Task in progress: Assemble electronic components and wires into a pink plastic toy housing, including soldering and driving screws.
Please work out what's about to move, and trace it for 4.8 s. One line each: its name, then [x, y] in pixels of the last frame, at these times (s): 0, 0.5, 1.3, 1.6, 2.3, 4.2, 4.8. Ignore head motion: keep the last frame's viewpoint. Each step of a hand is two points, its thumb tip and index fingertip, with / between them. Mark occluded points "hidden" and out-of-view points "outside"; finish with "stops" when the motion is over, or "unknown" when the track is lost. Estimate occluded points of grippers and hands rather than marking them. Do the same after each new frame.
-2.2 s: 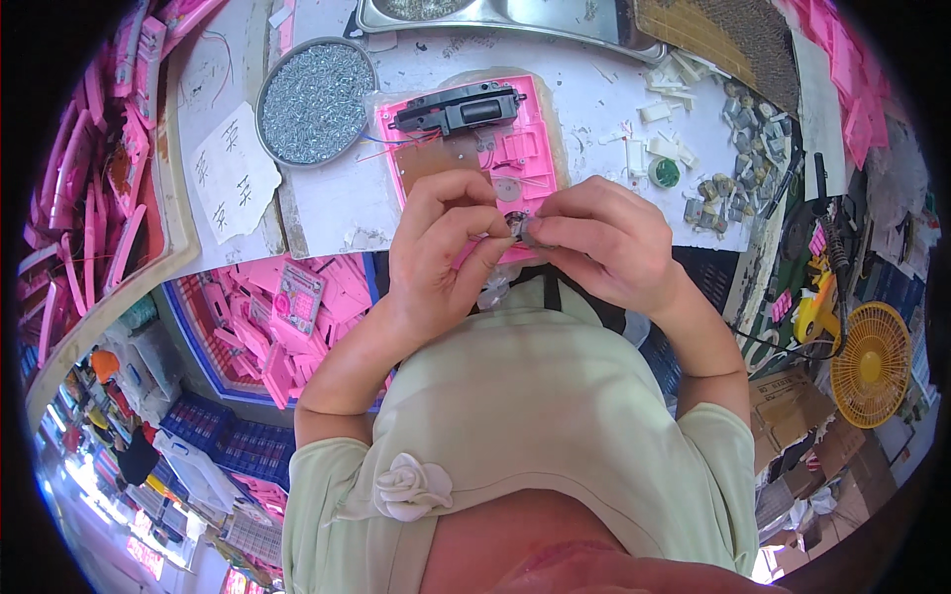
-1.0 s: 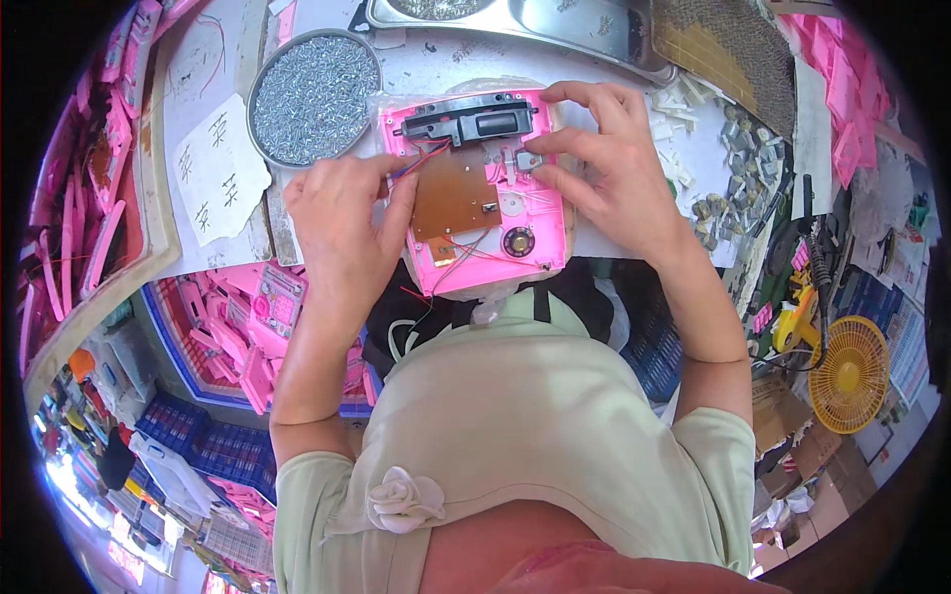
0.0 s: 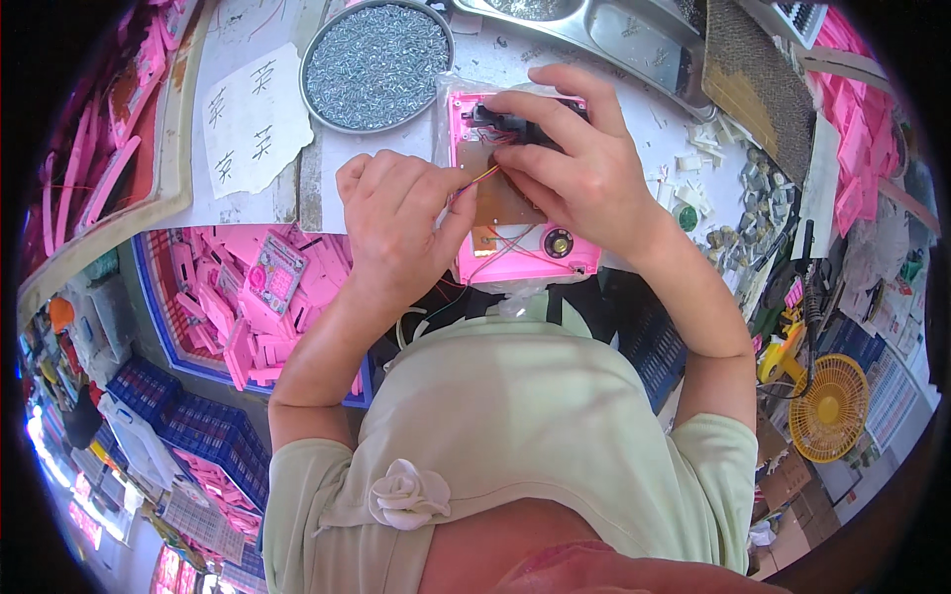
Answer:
black soldering iron: [813, 300] [813, 300] [813, 300] [813, 300] [813, 300] [749, 252] [696, 180]
bunch of thin colored wires: [483, 175] [488, 164] [575, 154] [556, 148] [584, 157] [588, 162] [595, 163]
left hand: [464, 190]/[463, 180] [464, 186]/[467, 176] [562, 181]/[577, 143] [494, 165]/[497, 149] [561, 161]/[576, 145] [562, 162]/[560, 153] [564, 167]/[564, 157]
right hand: [519, 169]/[516, 154] [509, 160]/[506, 140] [580, 163]/[589, 152] [582, 157]/[593, 151] [576, 164]/[590, 152] [705, 281]/[742, 226] [585, 179]/[636, 120]

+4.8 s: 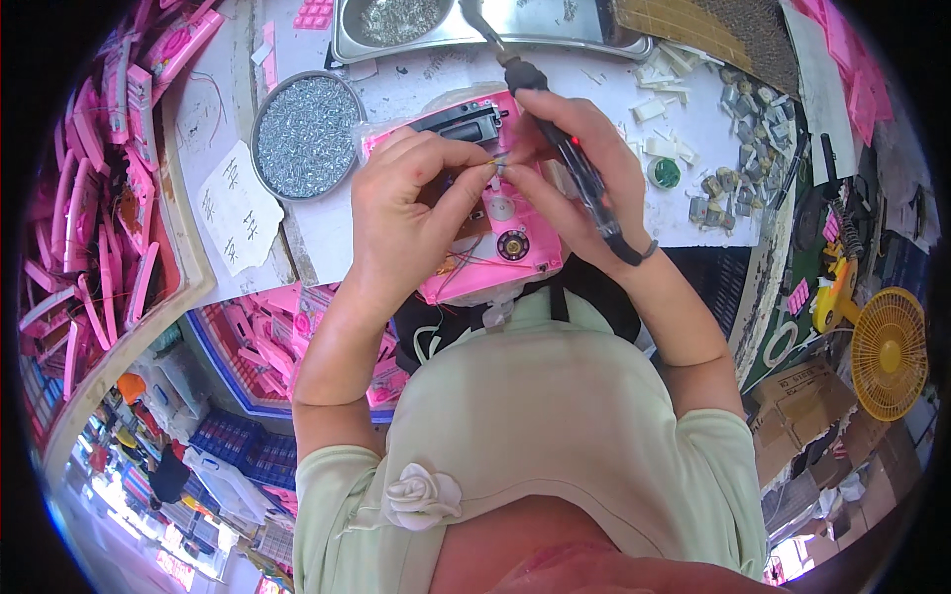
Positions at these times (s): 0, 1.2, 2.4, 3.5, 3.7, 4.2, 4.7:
black soldering iron: [565, 146] [639, 240] [634, 248] [644, 234] [655, 237] [661, 234] [666, 232]
right hand: [513, 174]/[525, 97] [599, 242]/[607, 216] [601, 243]/[606, 226] [604, 233]/[610, 206] [615, 235]/[622, 208] [623, 231]/[631, 204] [623, 229]/[634, 202]

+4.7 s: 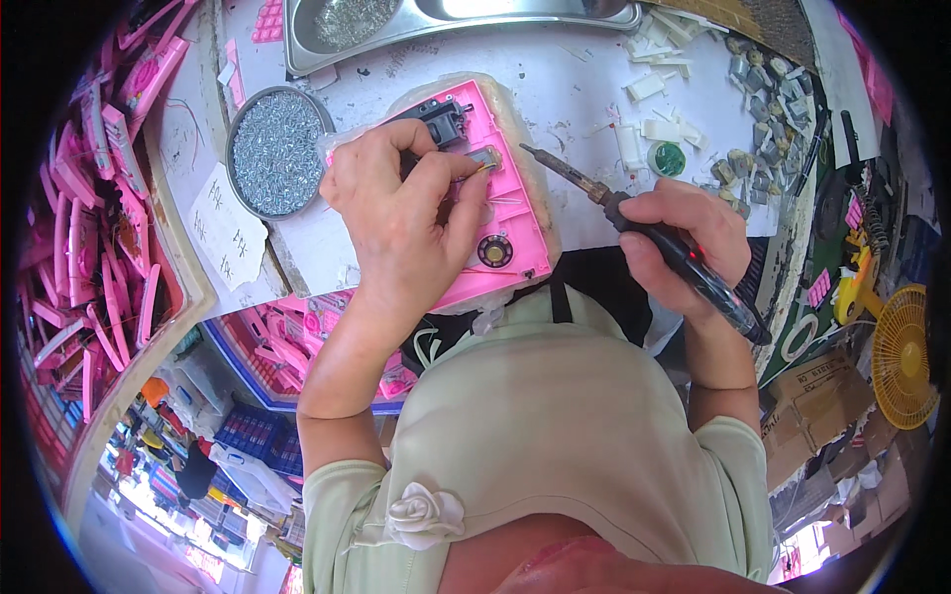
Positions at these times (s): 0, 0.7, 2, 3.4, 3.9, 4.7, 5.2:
black soldering iron: [661, 241] [633, 236] [630, 254] [634, 253] [635, 256] [633, 262] [625, 261]
right hand: [616, 230]/[626, 201] [588, 227]/[593, 200] [590, 240]/[588, 221] [592, 239]/[596, 222] [593, 246]/[592, 227] [591, 251]/[597, 233] [584, 249]/[585, 233]

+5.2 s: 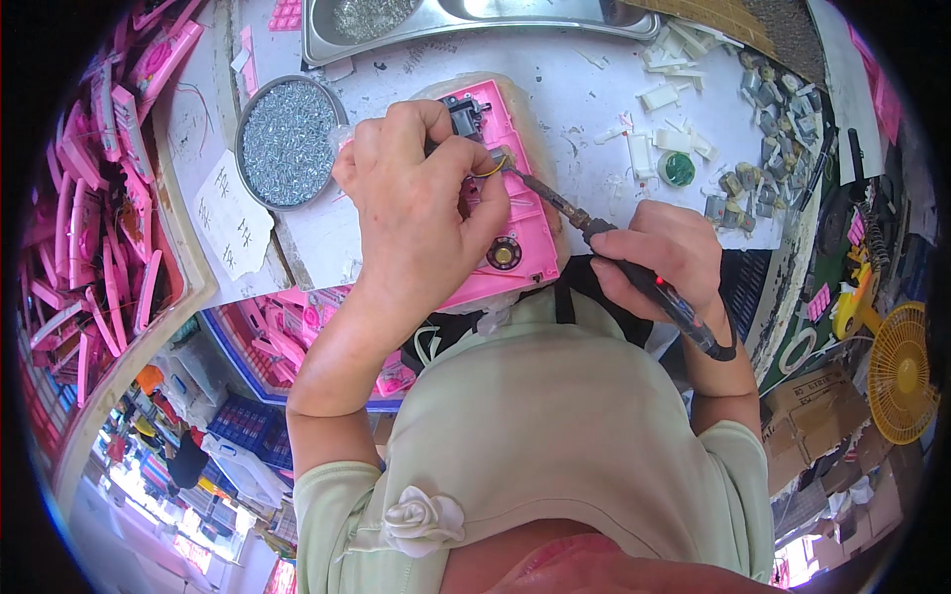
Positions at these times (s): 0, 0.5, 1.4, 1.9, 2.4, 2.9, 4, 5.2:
pink plastic toy housing: [468, 196] [467, 196] [467, 193] [453, 197] [445, 207] [445, 207] [451, 207] [454, 210]
black soldering iron: [633, 267] [645, 272] [649, 273] [656, 257] [645, 255] [521, 146] [534, 185] [574, 241]
bunch of thin colored wires: [490, 171] [489, 171] [489, 169] [408, 176] [419, 177] [445, 171] [445, 162] [436, 158]
left hand: [487, 184]/[479, 171] [482, 184]/[474, 167] [488, 186]/[478, 170] [380, 198]/[357, 180] [416, 207]/[406, 191] [430, 182]/[430, 160] [436, 175]/[418, 175] [428, 171]/[413, 172]
right hand: [592, 254]/[595, 238] [601, 260]/[605, 244] [608, 258]/[617, 241] [622, 242]/[631, 218] [607, 239]/[613, 207] [470, 169]/[435, 79] [487, 204]/[464, 142] [537, 224]/[519, 210]

